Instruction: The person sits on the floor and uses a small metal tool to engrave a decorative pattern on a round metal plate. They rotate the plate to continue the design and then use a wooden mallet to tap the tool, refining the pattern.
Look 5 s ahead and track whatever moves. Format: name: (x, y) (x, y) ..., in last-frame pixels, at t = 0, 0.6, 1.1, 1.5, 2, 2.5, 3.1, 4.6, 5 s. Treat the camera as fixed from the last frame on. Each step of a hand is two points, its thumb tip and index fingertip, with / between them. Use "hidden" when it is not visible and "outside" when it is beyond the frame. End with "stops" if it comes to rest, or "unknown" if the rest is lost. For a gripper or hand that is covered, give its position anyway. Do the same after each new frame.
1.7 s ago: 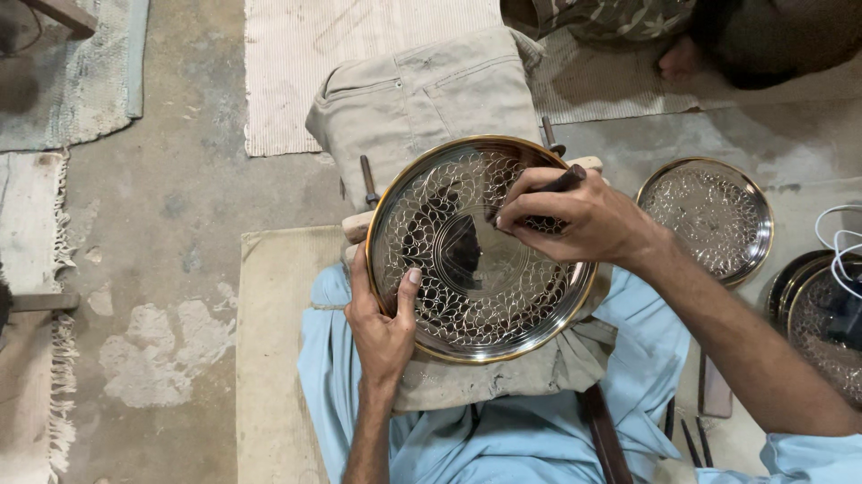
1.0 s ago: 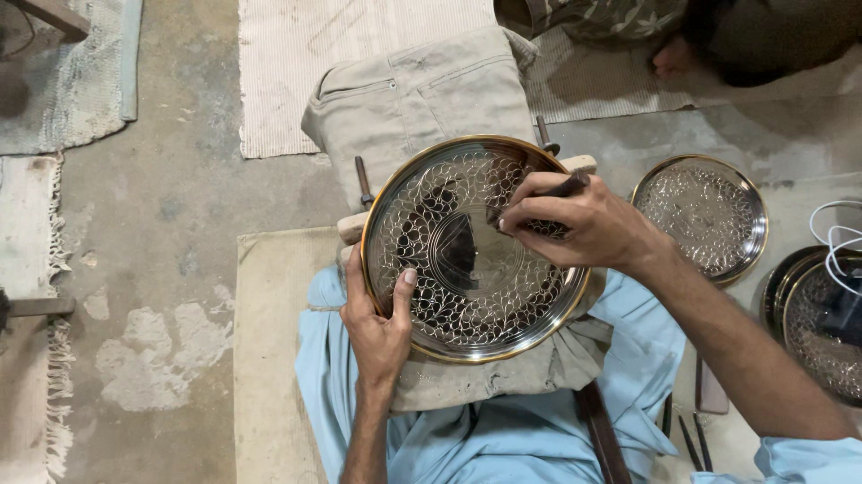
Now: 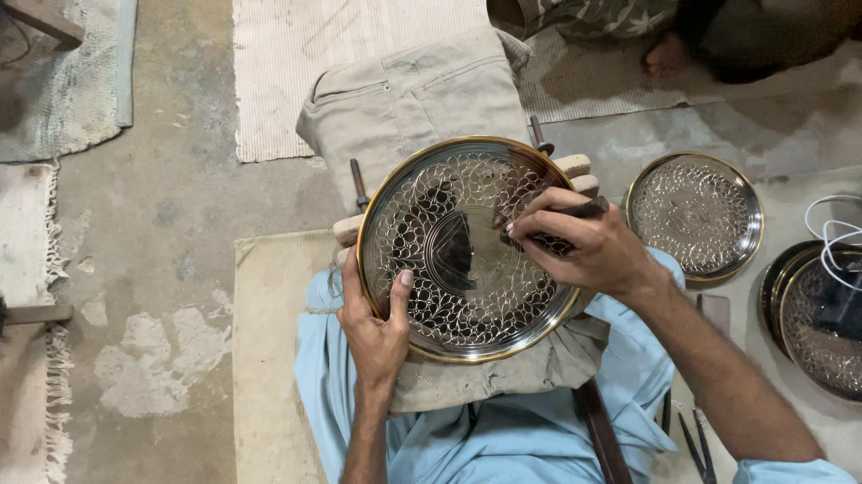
dark metal engraving tool: (554, 219) (563, 221) (574, 193) (569, 240) (565, 241) (566, 243) (567, 247) (567, 263) (565, 270)
left hand: (403, 272)/(364, 240) (401, 275)/(363, 246) (427, 284)/(386, 254) stops
right hand: (523, 244)/(518, 233) (525, 239)/(523, 228) (525, 204)/(525, 199) (528, 243)/(527, 232) (522, 242)/(523, 230) (523, 242)/(524, 232) (525, 245)/(528, 234) (523, 263)/(524, 251) (524, 269)/(526, 255)

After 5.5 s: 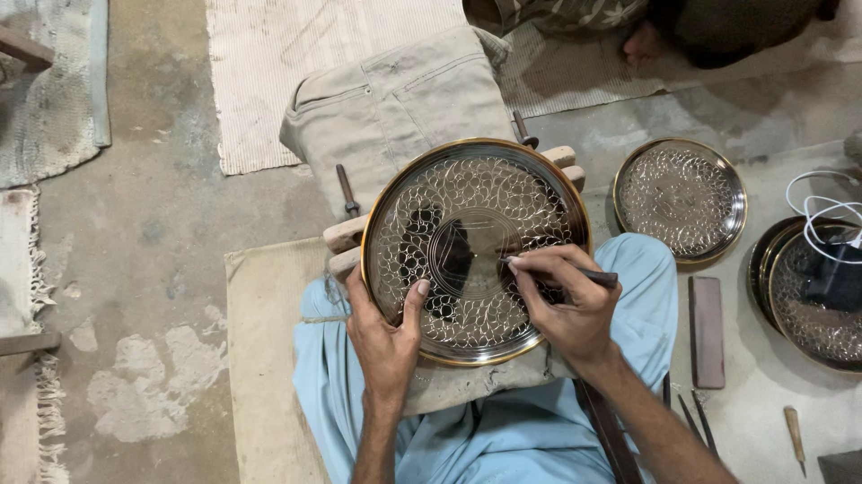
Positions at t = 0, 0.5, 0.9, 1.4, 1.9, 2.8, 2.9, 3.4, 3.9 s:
dark metal engraving tool: (559, 270) (554, 278) (553, 282) (553, 281) (554, 269) (524, 257) (525, 259) (535, 268) (538, 220)
left hand: (421, 284)/(378, 254) (422, 283)/(378, 253) (422, 284)/(380, 255) (421, 283)/(379, 253) (419, 280)/(376, 248) (420, 268)/(379, 225) (420, 268)/(379, 225) (420, 269)/(380, 226) (416, 262)/(370, 228)
right hand: (515, 270)/(516, 261) (516, 279)/(514, 267) (516, 287)/(512, 275) (515, 285)/(512, 274) (516, 285)/(511, 273) (503, 289)/(490, 280) (507, 291)/(493, 282) (512, 297)/(502, 287) (505, 233)/(500, 223)

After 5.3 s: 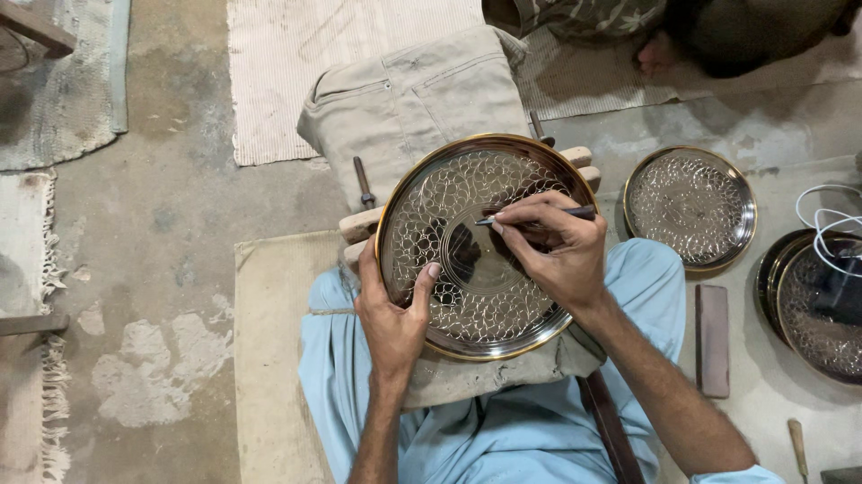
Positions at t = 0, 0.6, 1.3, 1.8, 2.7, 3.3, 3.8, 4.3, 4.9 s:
dark metal engraving tool: (536, 216) (535, 220) (537, 226) (538, 240) (536, 244) (535, 247) (534, 255) (532, 259) (525, 264)
right hand: (501, 223)/(500, 215) (501, 228)/(501, 218) (503, 233)/(502, 223) (499, 244)/(501, 234) (502, 250)/(502, 240) (500, 254)/(500, 244) (497, 263)/(495, 252) (497, 265)/(496, 255) (493, 271)/(491, 264)

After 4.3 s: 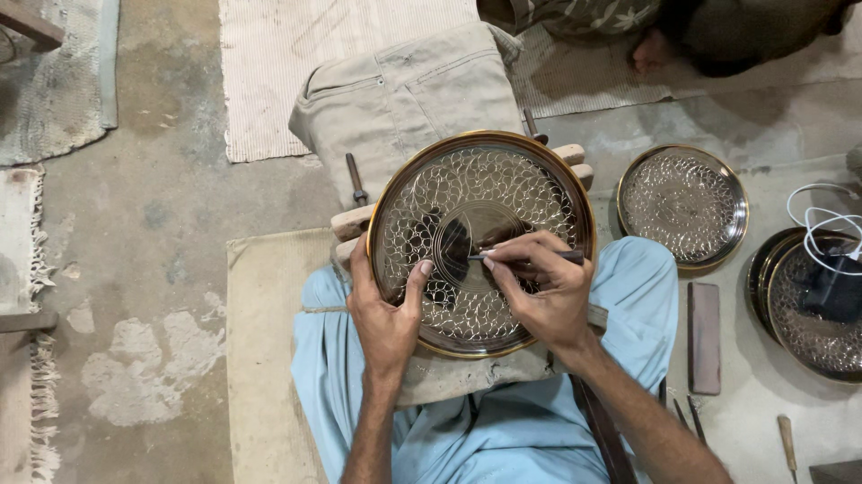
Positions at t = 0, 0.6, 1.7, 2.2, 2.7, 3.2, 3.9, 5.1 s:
dark metal engraving tool: (527, 257) (520, 262) (526, 198) stops
left hand: (425, 262)/(380, 227) (423, 261)/(379, 226) (420, 254)/(381, 206) stops
right hand: (491, 262)/(491, 253) (488, 269)/(485, 261) (496, 219)/(494, 204) (496, 221)/(493, 208) (496, 218)/(494, 208) (499, 221)/(496, 211) (501, 224)/(497, 217) (508, 232)/(502, 222)

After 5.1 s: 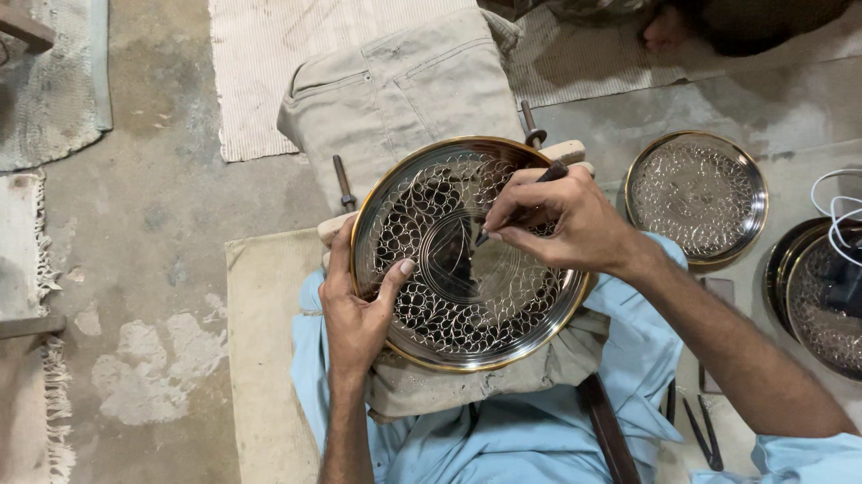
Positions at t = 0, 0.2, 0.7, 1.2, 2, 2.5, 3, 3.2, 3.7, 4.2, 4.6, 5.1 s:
right hand: (499, 238)/(492, 229) (505, 240)/(495, 232) (504, 238)/(495, 230) (504, 241)/(498, 232) (516, 251)/(505, 248) (502, 246)/(495, 241) (491, 241)/(486, 231) (492, 241)/(486, 230) (494, 244)/(488, 237) (498, 246)/(490, 237) stops

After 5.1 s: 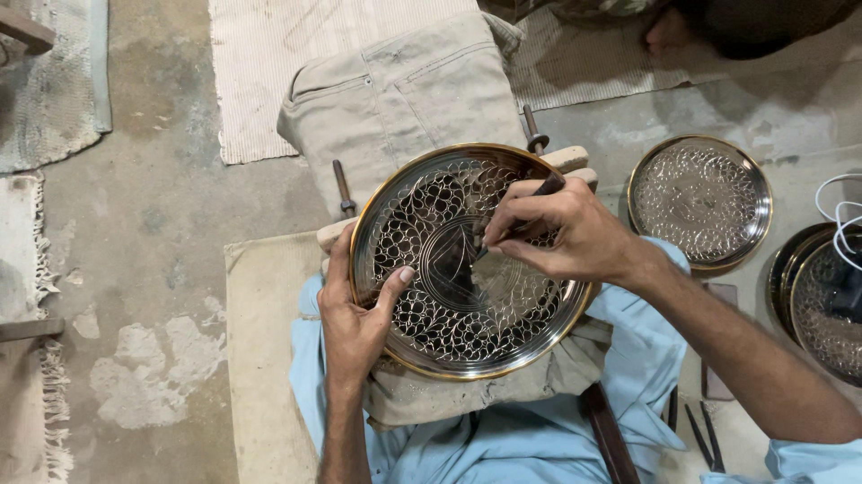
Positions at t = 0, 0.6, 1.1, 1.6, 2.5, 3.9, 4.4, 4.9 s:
dark metal engraving tool: (519, 219) (517, 218) (517, 218) (520, 223) (530, 241) (530, 241) (530, 246) (531, 253)
left hand: (408, 269)/(365, 221) (406, 270)/(360, 222) (407, 270)/(362, 222) (407, 270)/(363, 222) (406, 275)/(358, 242) stops
right hand: (500, 253)/(494, 243) (508, 256)/(497, 250) (508, 256)/(497, 249) (516, 264)/(506, 259) (496, 256)/(495, 244) (493, 250)/(494, 238) (493, 254)/(494, 244) (494, 261)/(492, 253)

